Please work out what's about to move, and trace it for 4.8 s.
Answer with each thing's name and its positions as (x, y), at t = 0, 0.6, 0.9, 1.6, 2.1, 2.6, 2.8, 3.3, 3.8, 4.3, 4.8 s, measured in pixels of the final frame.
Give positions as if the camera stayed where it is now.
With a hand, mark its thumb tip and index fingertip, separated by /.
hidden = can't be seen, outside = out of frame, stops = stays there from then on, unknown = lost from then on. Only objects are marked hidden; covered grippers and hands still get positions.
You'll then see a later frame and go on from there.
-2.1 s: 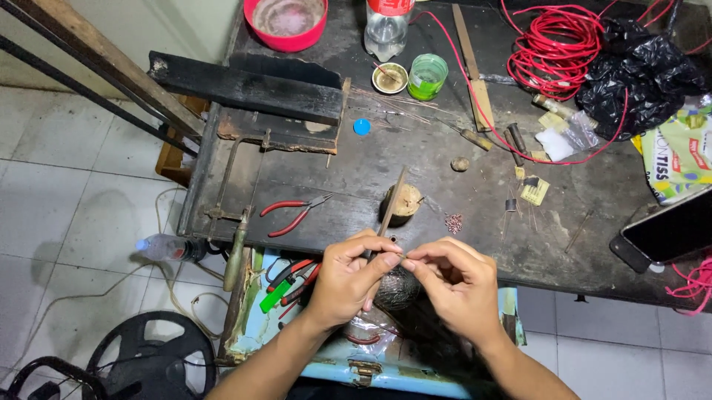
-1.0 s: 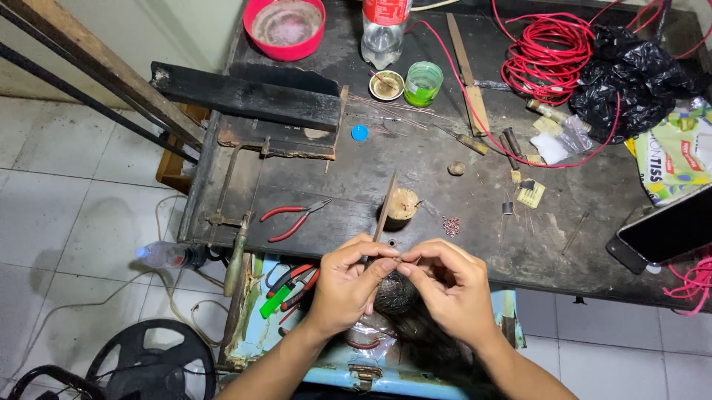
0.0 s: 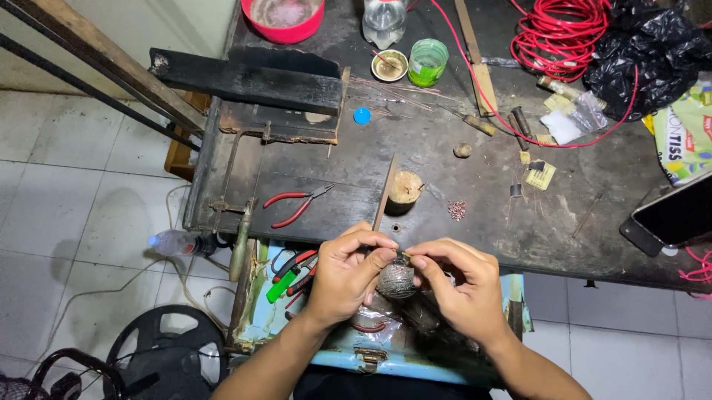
flat metal file: (379, 214) (383, 217) (382, 218) (351, 204) (364, 319) (353, 315) stops
jeweler's saw with wooden handle: (246, 209) (246, 209) (246, 209) (246, 209) (246, 209) (247, 207) (241, 203) (413, 222) stops
tiny copper wire piece: (402, 252) (403, 258) (402, 260) (410, 229) (415, 206) stops
left hand: (393, 252)/(396, 250) (396, 259)/(399, 255) (395, 261)/(399, 253) (360, 224)/(364, 219) (356, 328)/(364, 318) (253, 234)/(239, 223) (244, 232)/(237, 221) (386, 249)/(396, 227) (388, 244)/(393, 220) stops
right hand: (416, 255)/(409, 258) (409, 262)/(410, 262) (409, 264)/(409, 262) (415, 233)/(414, 230) (420, 213)/(420, 211) (419, 206)/(420, 207) stops

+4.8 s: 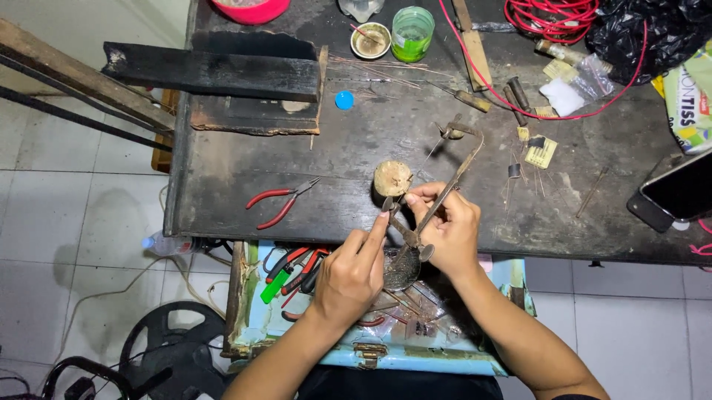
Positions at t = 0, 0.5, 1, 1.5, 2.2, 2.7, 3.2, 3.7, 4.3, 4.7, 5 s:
jeweler's saw with wooden handle: (397, 221) (388, 235) (385, 244) (396, 220) (390, 239) (255, 209) stops
tiny copper wire piece: (405, 194) (406, 194) (407, 195) (407, 193) (409, 193) (405, 211) (398, 227) (386, 246) stops
left hand: (379, 242)/(387, 215) (369, 255)/(375, 230) (370, 268)/(373, 238) (382, 246)/(386, 217) (375, 262)/(375, 233) (256, 229)/(251, 230) (354, 221)/(355, 217) (383, 242)/(384, 240) (380, 237)/(381, 237) (380, 238)/(384, 239) (385, 238)/(388, 239)
right hand: (412, 195)/(413, 195) (412, 195)/(414, 198) (417, 197)/(411, 199) (415, 194)/(411, 200) (416, 192)/(409, 201) (410, 211)/(410, 214) (405, 228)/(399, 226) (395, 244)/(390, 246) (394, 246)/(388, 244) (394, 242)/(389, 242) (397, 242)/(394, 243)

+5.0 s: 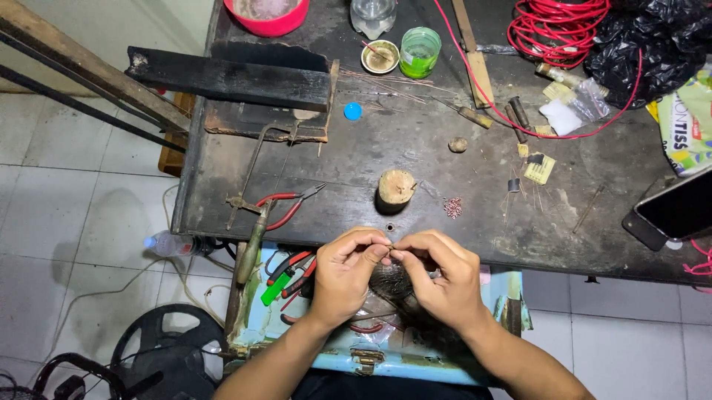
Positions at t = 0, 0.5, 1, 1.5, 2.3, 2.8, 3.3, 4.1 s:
flat metal file: (367, 317) (367, 317) (367, 317) (367, 317) (338, 321) (365, 241) (382, 228) (389, 218)
tiny copper wire piece: (392, 248) (402, 223) (402, 204) (399, 203) stops
left hand: (387, 242)/(390, 243) (319, 249)/(319, 230) (302, 240)/(298, 224) (300, 239)/(296, 229) (328, 323)/(326, 326) (361, 269)/(367, 240) (370, 263)/(377, 239) (376, 252)/(381, 230)
right hand: (398, 246)/(395, 247) (409, 226)/(408, 226) (409, 206)/(409, 207) (406, 205)/(408, 207) (404, 207)/(407, 210) (402, 209)/(401, 207) stops

